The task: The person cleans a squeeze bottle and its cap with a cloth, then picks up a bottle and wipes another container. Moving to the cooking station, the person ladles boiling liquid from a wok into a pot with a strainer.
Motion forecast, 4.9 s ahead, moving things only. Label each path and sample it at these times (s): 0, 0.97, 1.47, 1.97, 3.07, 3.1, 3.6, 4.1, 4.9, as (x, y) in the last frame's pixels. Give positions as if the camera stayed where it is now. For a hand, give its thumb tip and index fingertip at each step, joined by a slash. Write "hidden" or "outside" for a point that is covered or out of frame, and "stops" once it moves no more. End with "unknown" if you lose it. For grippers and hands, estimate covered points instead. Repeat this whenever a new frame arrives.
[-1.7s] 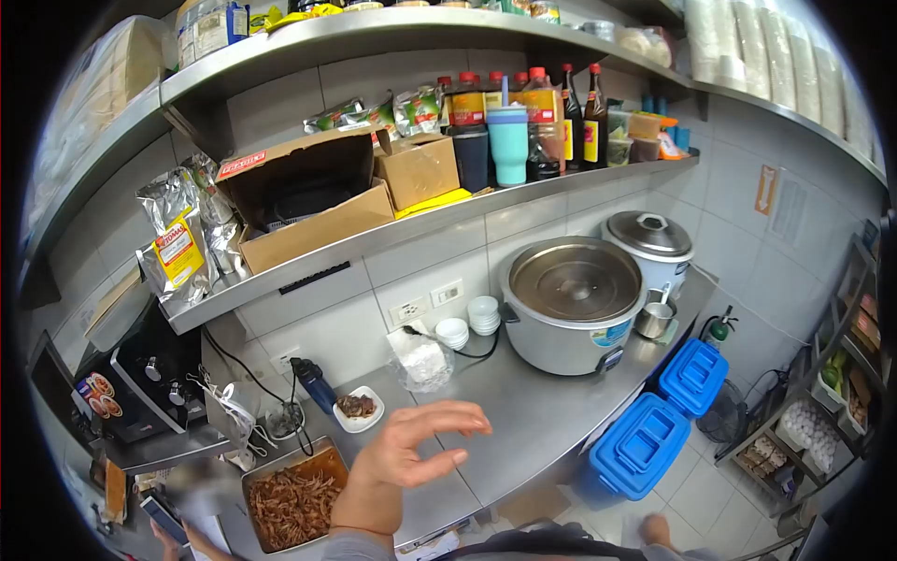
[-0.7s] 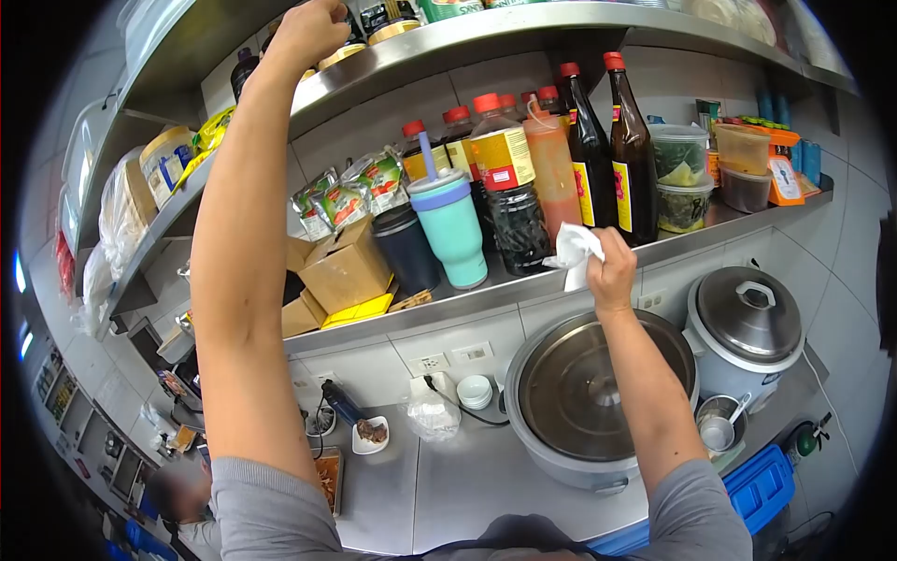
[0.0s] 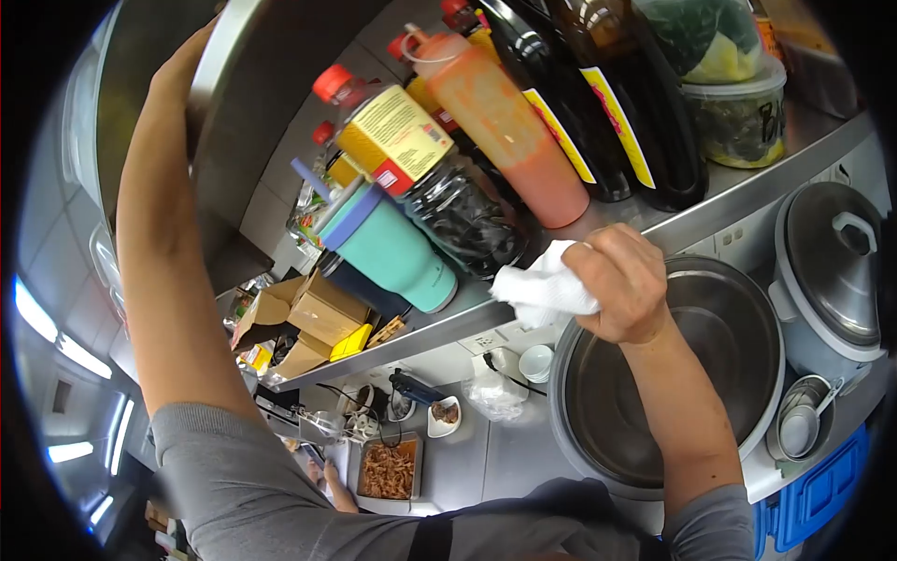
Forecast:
white paper towel: (544, 285) (545, 292) (601, 206) (629, 157) (401, 554) (401, 552) (370, 548) hidden hidden
large dark sauce bottle with gold cap: hidden hidden hidden (223, 559) outside outside outside (274, 555) outside
left hand: (231, 33)/(240, 8) (216, 40)/(218, 30) unknown

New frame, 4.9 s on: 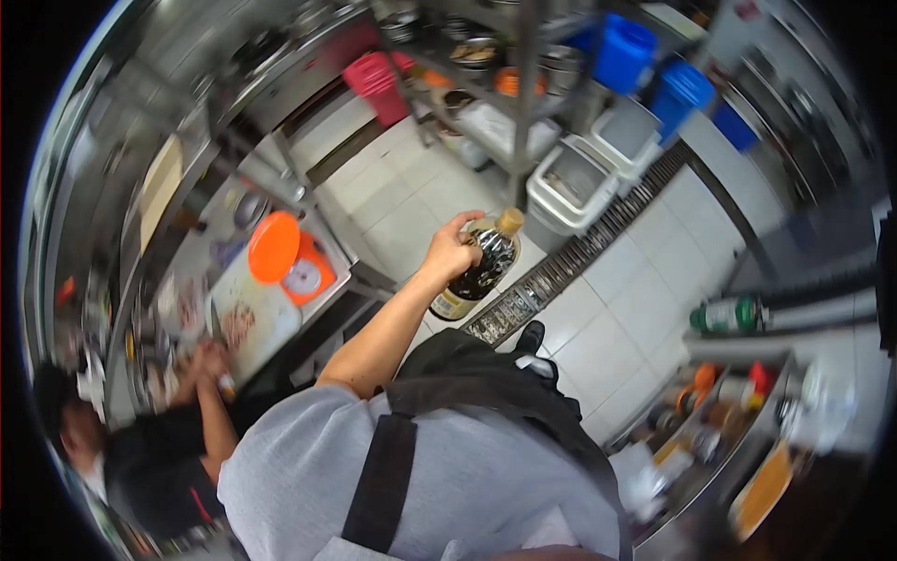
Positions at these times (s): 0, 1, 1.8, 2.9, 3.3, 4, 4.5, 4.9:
white paper towel: hidden hidden (373, 82) (272, 96) (229, 148) (200, 172) (167, 196) (164, 202)
large dark sauce bottle with gold cap: (476, 266) (357, 130) (277, 89) (218, 153) (223, 158) stops
left hand: (475, 260)/(482, 215) (351, 137)/(340, 117) (271, 85)/(254, 88) (212, 148)/(206, 162) (231, 144)/(229, 151) (183, 212)/(176, 230) (182, 212)/(176, 228) (181, 204)/(175, 222)
right hand: (595, 466)/(596, 469) (499, 179)/(502, 179) (367, 75)/(370, 76) (269, 92)/(271, 93) (225, 145)/(227, 148) (198, 168)/(199, 173) (167, 189)/(167, 193) (169, 193)/(164, 201)

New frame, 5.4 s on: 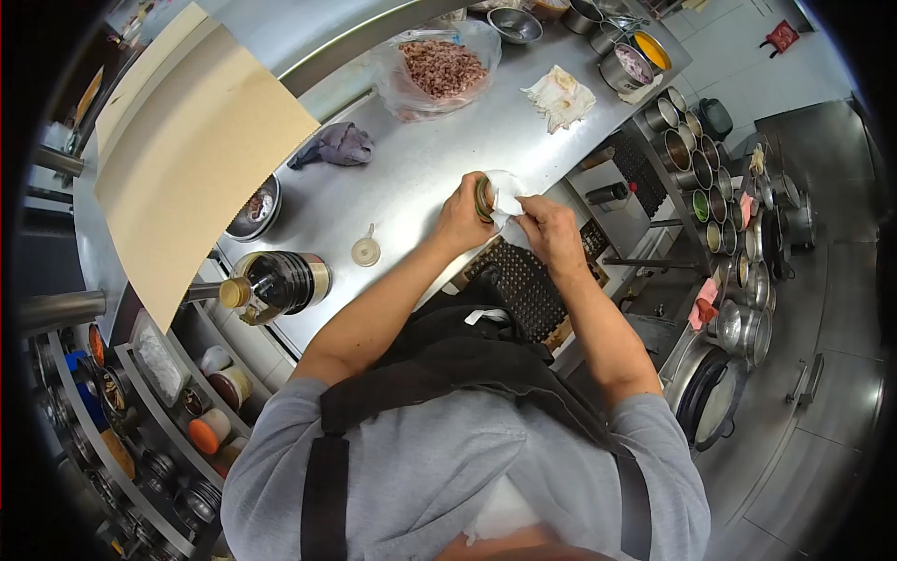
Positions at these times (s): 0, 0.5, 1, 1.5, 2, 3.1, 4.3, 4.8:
white paper towel: (506, 205) (520, 208) (528, 206) (533, 218) (584, 204) (502, 237) (553, 266) outside
open brownish squeeze bottle: (482, 199) (493, 205) (511, 196) (513, 207) (499, 209) (491, 191) (437, 185) (437, 185)
left hand: (501, 218)/(483, 175) (497, 225)/(501, 165) (521, 224)/(504, 179) (521, 242)/(522, 197) (507, 241)/(513, 184) (501, 213)/(482, 167) (521, 256)/(546, 253) outside
right hand: (518, 217)/(515, 202) (527, 225)/(526, 210) (531, 214)/(538, 208) (534, 232)/(537, 221) (596, 215)/(590, 204) (515, 234)/(510, 221) (590, 275)/(571, 263) (607, 294)/(606, 281)

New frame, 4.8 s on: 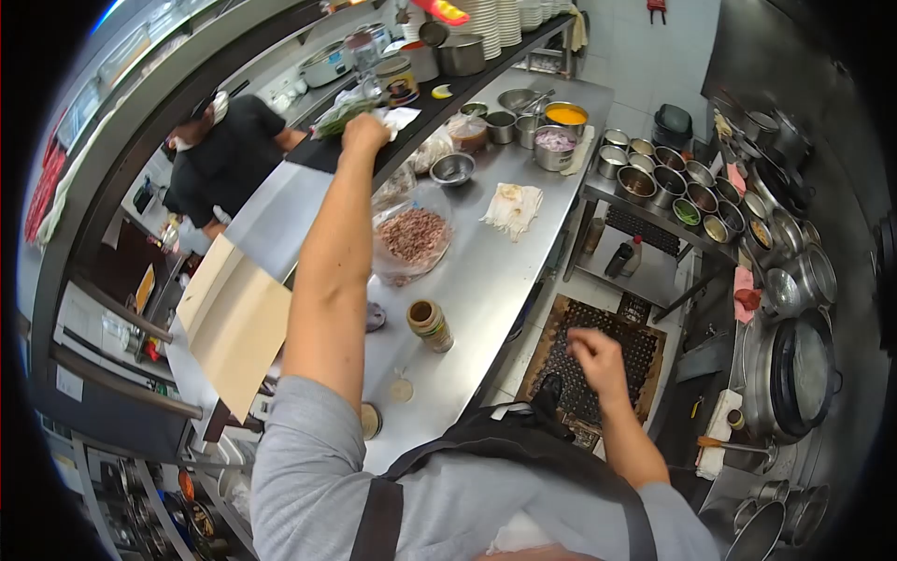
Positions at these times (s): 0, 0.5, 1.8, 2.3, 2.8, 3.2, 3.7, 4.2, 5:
bamboo wok brush: (737, 419) (737, 419) (737, 419) (743, 427) (755, 362) (777, 279) (770, 288) stops
long steel ladle with wooden handle: (737, 446) (737, 446) (737, 446) (737, 446) (737, 446) (737, 446) (735, 456) (756, 462) outside
steel stockpot with green leaves: (754, 533) (754, 533) (754, 533) (754, 533) (754, 533) (754, 533) (754, 533) (754, 533) (759, 500)
left hand: (376, 122)/(372, 119) (405, 117)/(392, 109) (712, 301)/(717, 293) (747, 321)/(752, 324) (758, 342)/(750, 348) (775, 284)/(774, 276) (760, 287)/(771, 282) (763, 372)/(765, 371) (774, 455)/(774, 458)
right hand: (577, 345)/(573, 334) (602, 450)/(600, 446) (740, 427)/(737, 428) (735, 414)/(737, 433) (754, 369)/(756, 379) (767, 303)/(774, 306) (709, 431)/(714, 448) (721, 460)/(721, 466) (680, 553)/(676, 556)

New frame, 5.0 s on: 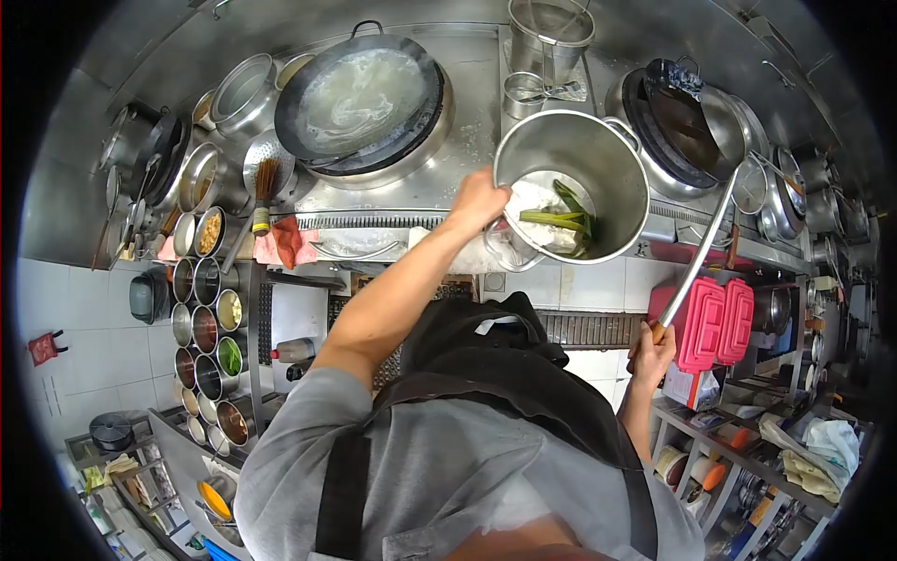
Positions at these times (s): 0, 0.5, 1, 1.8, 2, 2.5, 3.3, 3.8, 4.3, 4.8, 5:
long steel ladle with wooden handle: (708, 241) (599, 236) (592, 225) (500, 160) (387, 140) (258, 214) (298, 126) (299, 127) (300, 130) (289, 112) (298, 114)
steel stockpot with green leaves: (568, 189) (408, 215) (431, 153) (447, 161) stops
long-handled mesh strainer: (551, 18) (551, 18) (551, 18) (551, 18) (551, 18) (549, 16) (468, 164) (458, 156) (432, 79) (430, 80) (454, 122)
left hand: (500, 190)/(500, 177) (317, 245)/(323, 220) (372, 192)/(369, 181) (458, 219)/(448, 188) (447, 210)/(448, 194) (281, 265)/(277, 261) (277, 147)/(274, 151) (258, 139)/(272, 143) (263, 144)/(277, 148) (263, 136)/(266, 137) (267, 136)/(268, 140)
right hand: (645, 322)/(649, 325) (590, 340)/(595, 341) (585, 332)/(591, 335) (546, 303)/(551, 296) (453, 250)/(452, 239) (532, 70)/(549, 72) (541, 323)/(549, 290) (543, 298)/(551, 274) (454, 224)/(473, 241) (418, 234)/(435, 245) (453, 281)/(475, 265)

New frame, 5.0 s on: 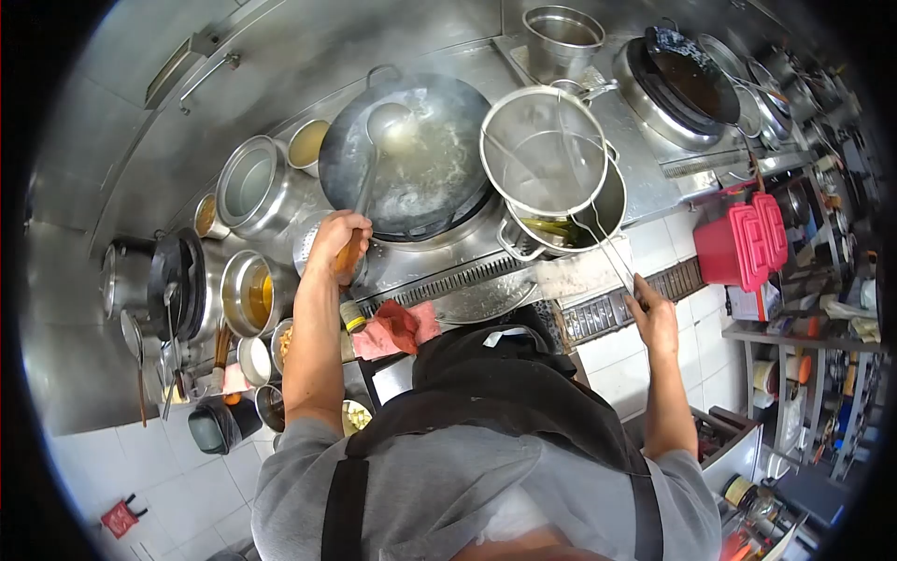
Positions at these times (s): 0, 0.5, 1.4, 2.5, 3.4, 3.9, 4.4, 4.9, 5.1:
long steel ladle with wooden handle: (367, 185) (392, 203) (450, 199) (354, 178) (401, 204) (454, 198) (451, 188) (344, 171) (365, 195)
long-handled mesh strainer: (544, 150) (570, 182) (580, 186) stops
left hand: (366, 220)/(367, 223) (371, 225)/(385, 223) (377, 252)/(418, 235) (355, 225)/(345, 207) (350, 235)/(385, 228) (388, 249)/(415, 234) (398, 292)/(404, 232) (344, 222)/(334, 196) (370, 237)/(361, 219)
right hand: (629, 299)/(638, 278) (675, 312)/(678, 289) (705, 291)/(701, 265) stops

